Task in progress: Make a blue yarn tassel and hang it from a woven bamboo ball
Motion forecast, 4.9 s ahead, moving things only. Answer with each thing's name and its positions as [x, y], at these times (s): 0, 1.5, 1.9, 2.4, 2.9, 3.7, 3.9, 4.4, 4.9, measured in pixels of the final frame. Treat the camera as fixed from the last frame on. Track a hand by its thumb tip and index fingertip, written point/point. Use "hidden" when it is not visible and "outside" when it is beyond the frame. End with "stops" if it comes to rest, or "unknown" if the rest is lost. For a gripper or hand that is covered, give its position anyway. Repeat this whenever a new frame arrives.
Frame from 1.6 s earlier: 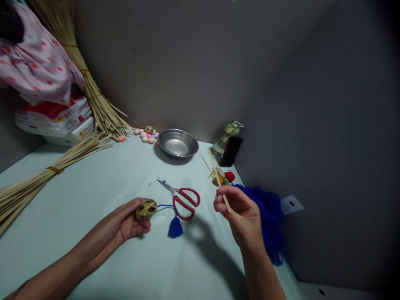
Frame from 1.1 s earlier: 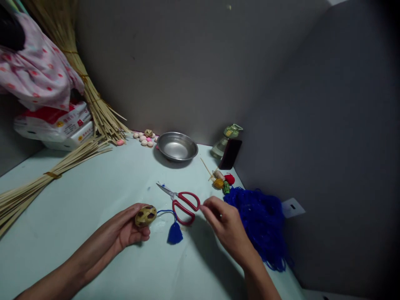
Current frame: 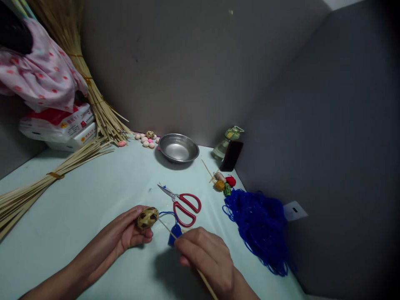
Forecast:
woven bamboo ball: [148, 219] [151, 223] [152, 227] [154, 232] [156, 235] [158, 231] [156, 231] [150, 225] [170, 224]
blue yarn tassel: [174, 236] [174, 236] [174, 236] [174, 236] [174, 236] [176, 243] [177, 245] [178, 250] [174, 258]
flat bamboo stick: [186, 258] [187, 233] [198, 227] [194, 231] [197, 219] [157, 238] [175, 230] [178, 214] [170, 222]
left hand: [147, 210]/[153, 211] [148, 212]/[157, 214] [148, 214]/[158, 217] [154, 219]/[159, 223] [156, 222]/[160, 228] [158, 220]/[161, 225] [156, 218]/[160, 223] [150, 212]/[155, 216] [162, 242]/[169, 231]
right hand: [181, 259]/[169, 248] [191, 241]/[180, 243] [196, 226]/[185, 232] [183, 233]/[173, 232] [191, 220]/[181, 227] [157, 250]/[164, 245] [173, 235]/[175, 244] [174, 225]/[183, 237] [164, 238]/[170, 247]

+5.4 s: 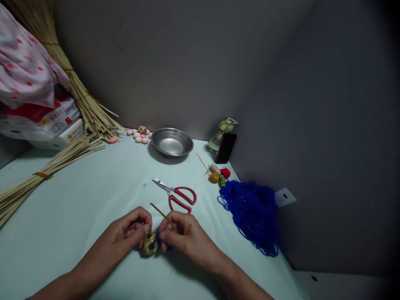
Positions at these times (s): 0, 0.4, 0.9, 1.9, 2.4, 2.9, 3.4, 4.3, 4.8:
woven bamboo ball: [149, 244] [148, 241] [123, 212] stops
blue yarn tassel: [164, 244] [163, 241] [176, 232] stops
flat bamboo stick: [162, 214] [166, 210] [170, 203] [200, 200] [192, 205] [191, 204] [194, 186] [193, 192] [193, 192]
pink bead: [113, 140] [113, 140] [113, 140] [115, 142] [115, 143] [131, 171] [151, 204] stops
left hand: [154, 223]/[150, 232] [160, 245]/[165, 238] [136, 216]/[136, 208] [126, 141]/[126, 135] [117, 143]/[117, 143] unknown
right hand: [152, 236]/[160, 236] [156, 230]/[164, 232] [170, 222]/[173, 228] [196, 190]/[187, 204] [184, 203]/[182, 206] [180, 206]/[182, 205] [190, 195]/[184, 195] [209, 167]/[205, 168] [150, 225]/[157, 220]

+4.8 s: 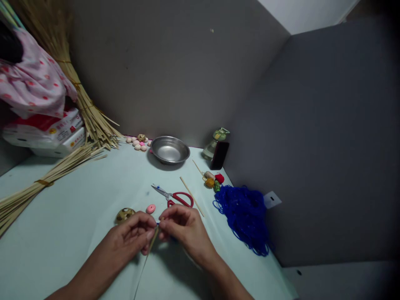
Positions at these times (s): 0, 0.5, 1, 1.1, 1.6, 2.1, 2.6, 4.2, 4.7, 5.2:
thin bamboo strip: [149, 252] [148, 267] [146, 280] [150, 271] [144, 218] [144, 228] hidden [121, 263] [119, 272] [117, 242]
thin bamboo sliver: hidden hidden hidden hidden [197, 204] [196, 199] [195, 193] stops
left hand: [153, 228]/[152, 229] [157, 232]/[151, 239] [154, 238]/[147, 249] [152, 233]/[146, 244] [106, 194]/[107, 202] [133, 207]/[130, 215] [146, 215]/[145, 219] [144, 221]/[137, 240] [147, 225]/[139, 242] [138, 213]/[133, 225]
right hand: [155, 225]/[160, 221] [149, 233]/[154, 231] [157, 239]/[156, 238] [159, 233]/[159, 232] [213, 188]/[215, 190] [144, 251]/[150, 253] [199, 193]/[191, 188] [156, 246]/[143, 256] [170, 220]/[161, 228] [136, 292]/[121, 288]

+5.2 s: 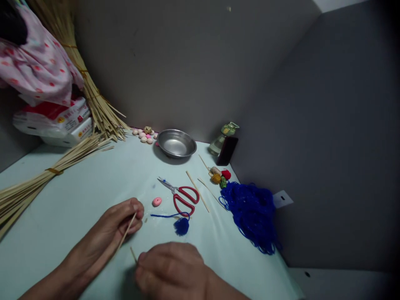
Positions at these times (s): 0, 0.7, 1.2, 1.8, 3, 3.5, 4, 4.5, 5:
pink bead: [157, 202] [157, 202] [157, 202] [157, 202] [157, 208] [156, 210] [158, 214] [159, 217] [158, 218]
thin bamboo strip: [126, 233] [159, 221] [172, 213] hidden hidden hidden hidden hidden [175, 234]
left hand: [147, 206]/[141, 217] [153, 211]/[147, 209] [147, 202]/[141, 197] [150, 207]/[155, 201] [163, 214]/[160, 206] [159, 204]/[161, 204] [161, 209]/[163, 207] [163, 212]/[164, 213] [163, 214]/[164, 215]
right hand: [147, 287]/[131, 280] [187, 208]/[184, 192] [177, 205]/[169, 206] [165, 219]/[160, 224] [166, 213]/[159, 212] [191, 204]/[181, 205] [171, 216]/[162, 217] [172, 217]/[163, 218] [169, 225]/[155, 224]

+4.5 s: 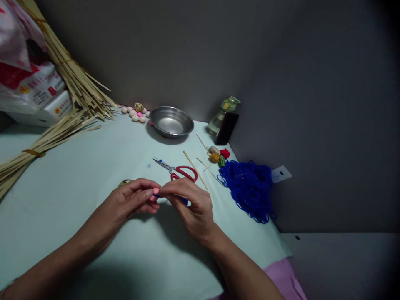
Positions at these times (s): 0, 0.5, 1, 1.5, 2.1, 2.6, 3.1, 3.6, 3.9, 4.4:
thin bamboo strip: hidden [171, 209] [173, 199] [175, 190] [172, 194] [170, 198] hidden hidden hidden hidden
left hand: [158, 188]/[160, 190] [158, 191]/[161, 192] [155, 195]/[161, 185] [155, 195]/[155, 186] [158, 193]/[162, 190] [158, 196]/[160, 192] stops
right hand: [167, 192]/[157, 194] [165, 201]/[150, 200] [167, 198]/[157, 198] [163, 193]/[164, 192] [170, 189]/[165, 193] [162, 199]/[156, 200] [171, 192]/[164, 193] [169, 195]/[162, 197] [170, 196]/[161, 199] [167, 200]/[158, 202]

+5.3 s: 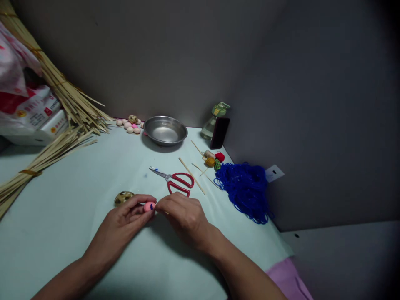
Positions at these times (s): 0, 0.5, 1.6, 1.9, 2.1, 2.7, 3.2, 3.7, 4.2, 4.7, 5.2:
blue yarn tassel: hidden [177, 210] [183, 208] [181, 211] hidden hidden hidden [176, 208] [174, 206] [171, 204] [168, 202]
pink bead: [149, 207] [149, 206] [150, 207] [150, 208] [149, 208] [149, 208] [148, 208] [148, 208] [150, 208] [154, 202] [143, 201]
thin bamboo strip: hidden [167, 201] [159, 205] hidden hidden hidden hidden hidden [171, 201] [174, 195] [188, 187]
left hand: [157, 213]/[157, 200] [157, 209]/[156, 201] [158, 212]/[156, 203] [157, 210]/[157, 201] [156, 209]/[157, 202] [158, 211]/[157, 203] [156, 214]/[155, 203] [156, 209]/[148, 205] [156, 207]/[149, 204] [150, 200]/[149, 198] [139, 195]/[138, 203]
right hand: [162, 210]/[153, 211] [169, 197]/[168, 176] [163, 201]/[156, 201] [162, 205]/[152, 206] [163, 206]/[152, 208] [162, 208]/[154, 210] [161, 204]/[156, 206] [156, 205]/[153, 210] [153, 206]/[157, 209] [157, 203]/[163, 201] [175, 191]/[181, 192]

